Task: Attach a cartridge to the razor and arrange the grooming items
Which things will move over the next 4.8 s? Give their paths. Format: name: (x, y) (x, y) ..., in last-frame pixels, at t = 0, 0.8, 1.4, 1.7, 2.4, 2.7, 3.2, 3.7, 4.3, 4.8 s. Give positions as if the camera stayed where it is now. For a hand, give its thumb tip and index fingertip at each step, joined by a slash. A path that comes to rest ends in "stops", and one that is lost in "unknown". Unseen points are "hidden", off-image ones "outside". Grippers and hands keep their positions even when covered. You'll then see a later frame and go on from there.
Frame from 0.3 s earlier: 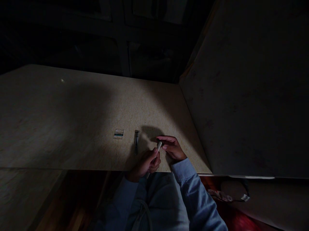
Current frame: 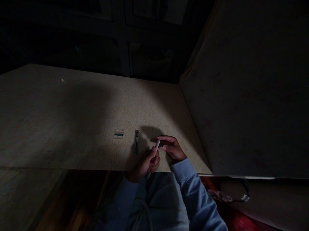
dark razor cartridge with green strip: (161, 143) (160, 142) (162, 143) (161, 142) (161, 142) (161, 142) (162, 137) (162, 148) (161, 152) (163, 153)
left hand: (155, 148)/(154, 162) (157, 150)/(155, 164) (156, 148)/(156, 163) (158, 151)/(157, 166) (157, 150)/(156, 165) (154, 148)/(155, 163) (147, 141)/(149, 154) (157, 146)/(159, 149) (160, 150)/(157, 153) (162, 151)/(157, 151)
right hand: (161, 149)/(158, 138) (162, 149)/(158, 138) (162, 149)/(158, 138) (161, 149)/(158, 138) (161, 150)/(158, 139) (162, 147)/(158, 138) (163, 142)/(160, 132) (160, 156)/(162, 144) (159, 159)/(162, 147) (159, 160)/(162, 147)

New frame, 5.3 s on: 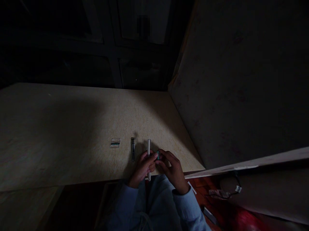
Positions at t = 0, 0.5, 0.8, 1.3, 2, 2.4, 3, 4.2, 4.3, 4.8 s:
white toothbrush: (149, 159) (150, 160) (150, 160) (149, 159) (151, 159) (149, 156) (151, 157) (182, 151) (182, 151) (185, 150)
dark razor cartridge with green strip: (158, 155) (162, 157) (181, 153) hidden hidden (192, 154) stops
left hand: (157, 154)/(153, 155) (158, 154)/(156, 157) (159, 154)/(157, 157) (159, 154)/(157, 157) (153, 151)/(158, 153) (150, 149)/(154, 148) (151, 150)/(153, 148) (154, 151)/(156, 149) stops
right hand: (157, 161)/(156, 151) (160, 163)/(161, 153) (179, 157)/(179, 150) (195, 157)/(190, 151) (193, 159)/(191, 152) (161, 166)/(157, 160) (150, 160)/(147, 158) (185, 153)/(183, 156) (185, 153)/(182, 154) (187, 153)/(181, 149)

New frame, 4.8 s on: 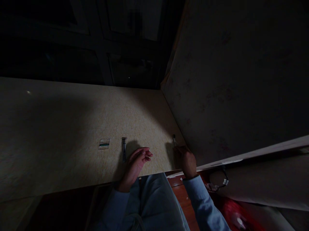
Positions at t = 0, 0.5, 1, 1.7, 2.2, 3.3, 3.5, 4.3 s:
clear plastic cartridge case: (104, 144) (104, 144) (104, 144) (103, 145) (106, 149) (162, 160) (168, 155) (171, 148)
dark razor cartridge with green strip: (104, 145) (104, 145) (104, 145) (103, 146) (107, 150) (163, 160) (176, 158) (176, 153)
left hand: (146, 151)/(148, 150) (146, 152)/(148, 150) (146, 152)/(148, 150) (106, 151)/(102, 140) (111, 154)/(107, 142) (164, 164)/(168, 149) (168, 157)/(171, 145) (160, 150)/(160, 141)
right hand: (179, 151)/(174, 148) (178, 150)/(172, 148) (172, 153)/(168, 153) (153, 160)/(151, 159) (142, 160)/(139, 158) (167, 162)/(163, 159) (180, 163)/(175, 159) (176, 157)/(173, 154)

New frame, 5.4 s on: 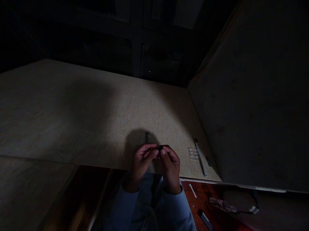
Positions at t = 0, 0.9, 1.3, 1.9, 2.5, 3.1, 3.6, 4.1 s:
silver and black razor handle: (147, 140) (147, 140) (147, 140) (147, 140) (151, 153) (151, 163) (153, 165) (155, 168)
dark razor cartridge with green strip: (161, 148) (160, 163) (161, 164) (172, 156) (173, 154) (167, 159) (168, 162) (168, 165)
left hand: (158, 151)/(155, 146) (159, 158)/(155, 154) (161, 157)/(157, 154) (151, 141)/(148, 140) (153, 148)/(155, 151) (154, 154)/(152, 166) (155, 159)/(155, 170) (156, 165)/(158, 173)
right hand: (163, 151)/(160, 150) (160, 171)/(159, 156) (158, 172)/(159, 157) (172, 160)/(170, 152) (176, 159)/(171, 150) (168, 164)/(165, 153) (169, 172)/(166, 156) (169, 177)/(166, 159)

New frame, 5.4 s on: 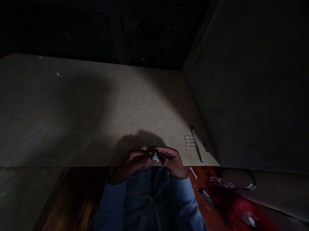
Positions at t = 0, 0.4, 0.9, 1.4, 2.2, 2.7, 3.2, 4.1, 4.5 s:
silver and black razor handle: (150, 158) (150, 158) (151, 158) (151, 158) (150, 158) (150, 156) (149, 156) (177, 145) (183, 142)
dark razor cartridge with green strip: (159, 157) (159, 157) (159, 156) (159, 156) (158, 156) (158, 153) (157, 151) (178, 131) (180, 129)
left hand: (152, 158)/(150, 166) (152, 158)/(147, 167) (153, 158)/(147, 168) (154, 158)/(146, 168) (150, 158)/(143, 168) (151, 153)/(145, 164) (150, 152)/(148, 161) (180, 139)/(180, 140) (185, 136)/(182, 139)
right hand: (161, 165)/(156, 149) (159, 165)/(156, 149) (157, 166)/(156, 149) (159, 164)/(157, 153) (157, 163)/(154, 149) (157, 161)/(156, 148) (157, 157)/(156, 146) (197, 162)/(192, 156) (208, 164)/(201, 157)

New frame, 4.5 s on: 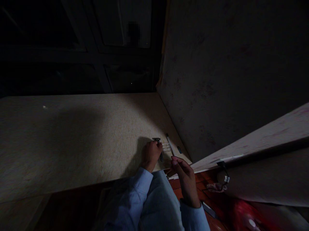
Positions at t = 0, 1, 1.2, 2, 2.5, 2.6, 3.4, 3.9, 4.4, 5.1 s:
left hand: (161, 144)/(160, 147) (163, 143)/(160, 141) (162, 143)/(161, 141) (110, 152)/(115, 151) (110, 153)/(115, 151) stops
right hand: (174, 161)/(171, 158) (175, 156)/(173, 155) (175, 155)/(174, 155) (128, 159)/(127, 162) (129, 162)/(128, 165) stops

